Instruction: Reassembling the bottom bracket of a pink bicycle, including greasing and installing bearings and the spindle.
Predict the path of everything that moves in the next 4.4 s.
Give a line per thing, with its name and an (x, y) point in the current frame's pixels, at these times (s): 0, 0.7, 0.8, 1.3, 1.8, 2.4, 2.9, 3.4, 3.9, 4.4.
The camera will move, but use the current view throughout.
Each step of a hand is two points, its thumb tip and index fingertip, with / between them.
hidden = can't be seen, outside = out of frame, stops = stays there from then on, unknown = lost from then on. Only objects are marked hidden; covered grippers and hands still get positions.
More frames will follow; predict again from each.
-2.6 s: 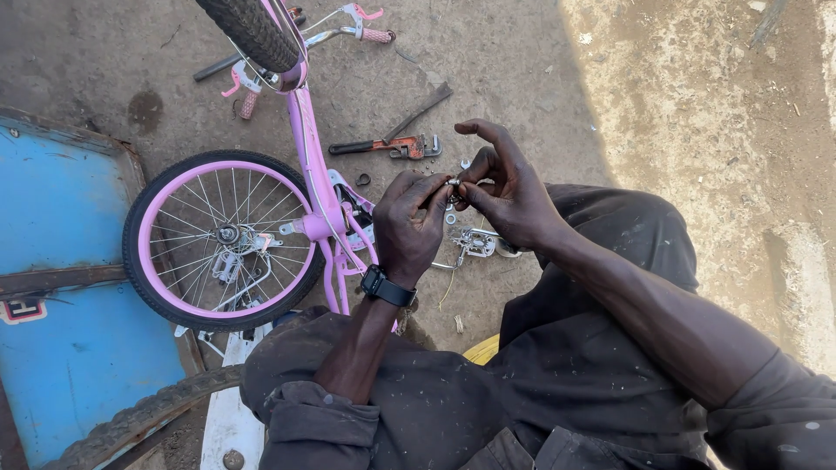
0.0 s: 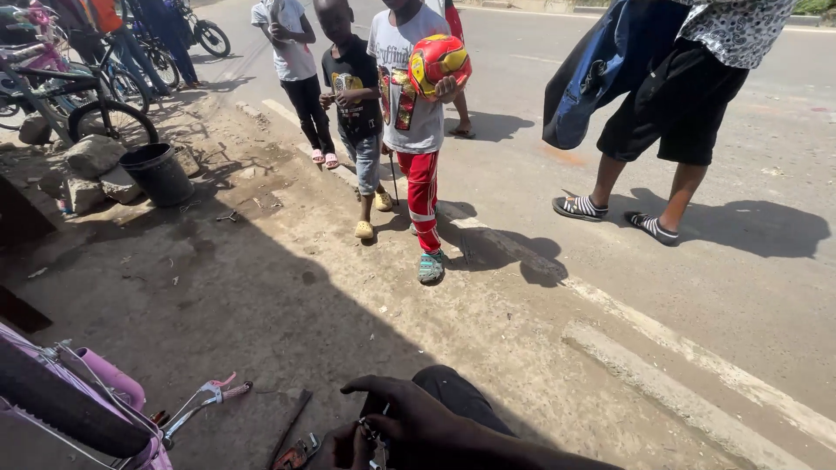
metal caged ball bearing ring: (368, 433) (342, 437) (335, 444) (329, 442) (328, 448) (315, 449) (309, 453) (306, 454) (302, 446) (336, 432)
left hand: (364, 434)/(361, 432) (327, 439)/(325, 429) (320, 444)/(317, 437) (320, 445)/(316, 435) (319, 449)/(319, 443) (304, 457)/(307, 449) (292, 468)/(302, 460) outside/(310, 458) (309, 465)/(310, 454) (331, 453)/(339, 435)
right hand: (377, 427)/(348, 391) (348, 430)/(330, 395) (343, 425)/(324, 397) (336, 434)/(313, 391) (332, 438)/(306, 401) (325, 421)/(311, 385) (321, 443)/(312, 385) (315, 438)/(308, 383) (311, 439)/(301, 387) (336, 422)/(324, 363)

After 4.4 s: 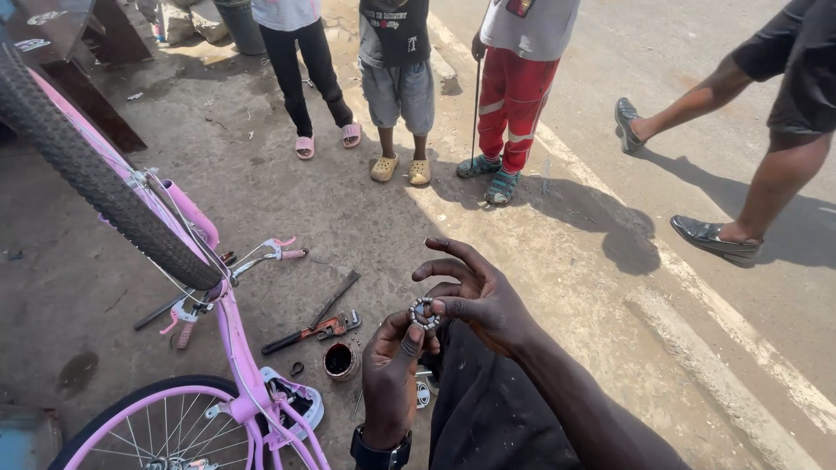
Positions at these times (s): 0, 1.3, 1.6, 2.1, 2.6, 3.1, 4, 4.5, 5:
metal caged ball bearing ring: (426, 313) (384, 328) (384, 329) (386, 326) (382, 335) (327, 336) (306, 362) (301, 364) (297, 348)
left hand: (415, 330)/(423, 315) (378, 340)/(385, 333) (381, 340)/(380, 338) (367, 343)/(379, 333) (368, 341)/(384, 342) (335, 361)/(334, 340) (313, 373)/(310, 361) (303, 379)/(297, 362) (302, 361)/(298, 361)
right hand: (436, 306)/(429, 240) (398, 325)/(406, 261) (396, 324)/(403, 264) (399, 321)/(405, 265) (393, 326)/(398, 270) (339, 357)/(336, 266) (304, 367)/(295, 281) (299, 366)/(299, 285) (306, 346)/(312, 279)

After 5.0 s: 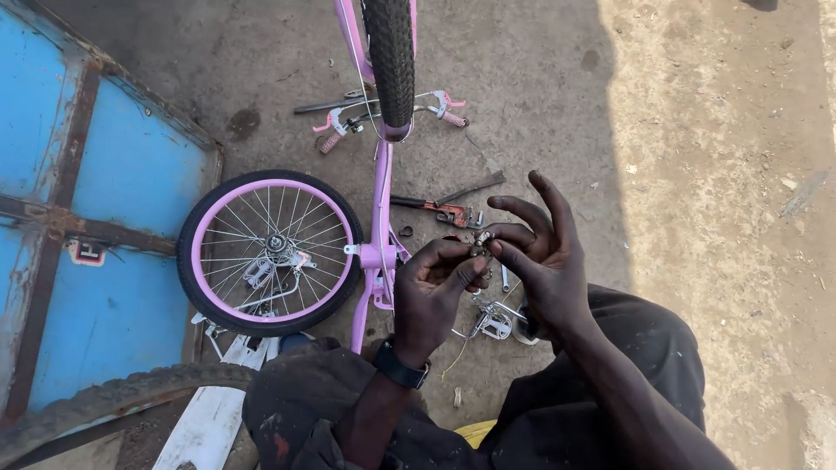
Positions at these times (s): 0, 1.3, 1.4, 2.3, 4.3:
metal caged ball bearing ring: (481, 244) (491, 245) (491, 246) (490, 247) (355, 388)
left hand: (480, 260)/(474, 256) (483, 260)/(473, 232) (480, 261)/(469, 232) (470, 254)/(468, 234) (341, 458)/(335, 411)
right hand: (494, 248)/(537, 176) (512, 247)/(538, 179) (511, 247)/(539, 179) (510, 249)/(544, 179) (372, 362)/(370, 354)

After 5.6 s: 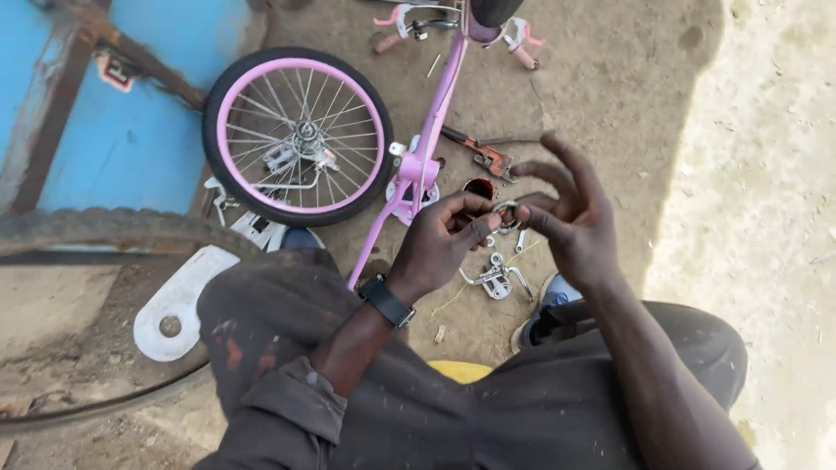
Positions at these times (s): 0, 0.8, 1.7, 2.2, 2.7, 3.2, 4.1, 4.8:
metal caged ball bearing ring: (507, 215) (497, 172) (514, 168) (505, 172) (506, 154) outside hidden hidden
left hand: (493, 222)/(492, 211) (497, 176)/(488, 180) (508, 178)/(511, 177) (508, 183)/(504, 191) (487, 178)/(492, 193) outside unknown
right hand: (516, 209)/(549, 135) (504, 174)/(538, 111) (521, 177)/(555, 104) (515, 177)/(556, 107) (536, 129)/(559, 90) unknown

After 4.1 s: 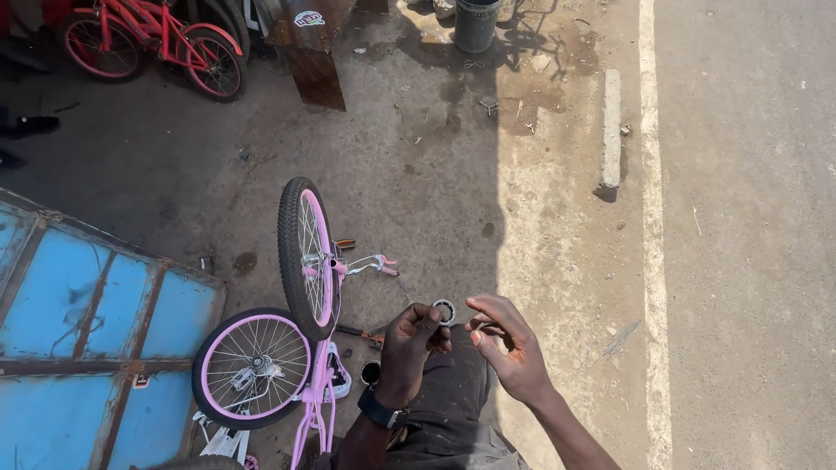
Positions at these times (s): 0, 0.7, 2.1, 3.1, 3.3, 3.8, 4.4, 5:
metal caged ball bearing ring: (443, 312) (340, 77) (373, 106) (311, 155) (314, 155) (327, 147) (342, 156) (397, 159)
left hand: (435, 315)/(439, 319) (334, 88)/(343, 94) (371, 109)/(370, 99) (305, 158)/(299, 158) (315, 158)/(305, 166) (337, 152)/(322, 143) (353, 158)/(346, 167) (397, 184)/(393, 185)
right hand: (473, 339)/(467, 305) (358, 71)/(332, 55) (399, 68)/(362, 64) (345, 148)/(309, 133) (338, 160)/(317, 147) (337, 145)/(327, 144) (345, 144)/(354, 158) (393, 140)/(405, 140)

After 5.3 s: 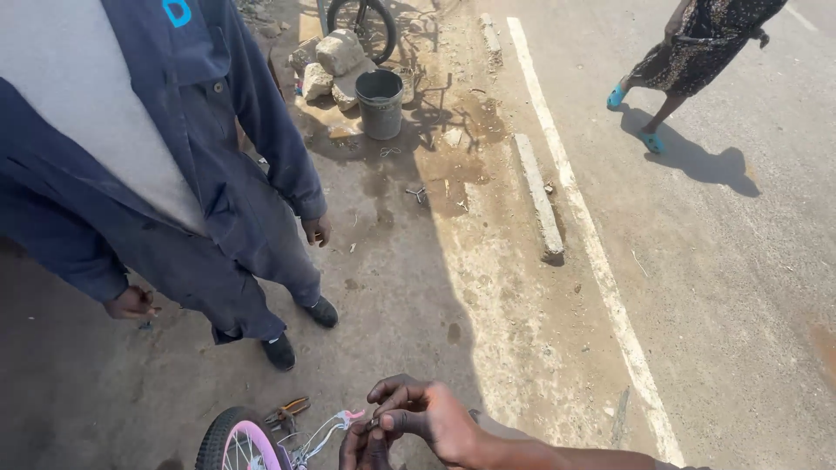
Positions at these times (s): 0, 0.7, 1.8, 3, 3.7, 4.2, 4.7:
metal caged ball bearing ring: (372, 423) (321, 432) outside (293, 467) outside outside (301, 463)
left hand: (375, 435)/(375, 425) (336, 440)/(324, 441) outside (304, 467)/outside (318, 460)/outside (317, 468)/(296, 464) (323, 456)/(312, 465)
right hand: (382, 421)/(382, 424) (314, 415)/(312, 426) (285, 457)/(300, 451) (293, 462)/(290, 464) outside (293, 469)/(307, 454) (299, 465)/(307, 453)

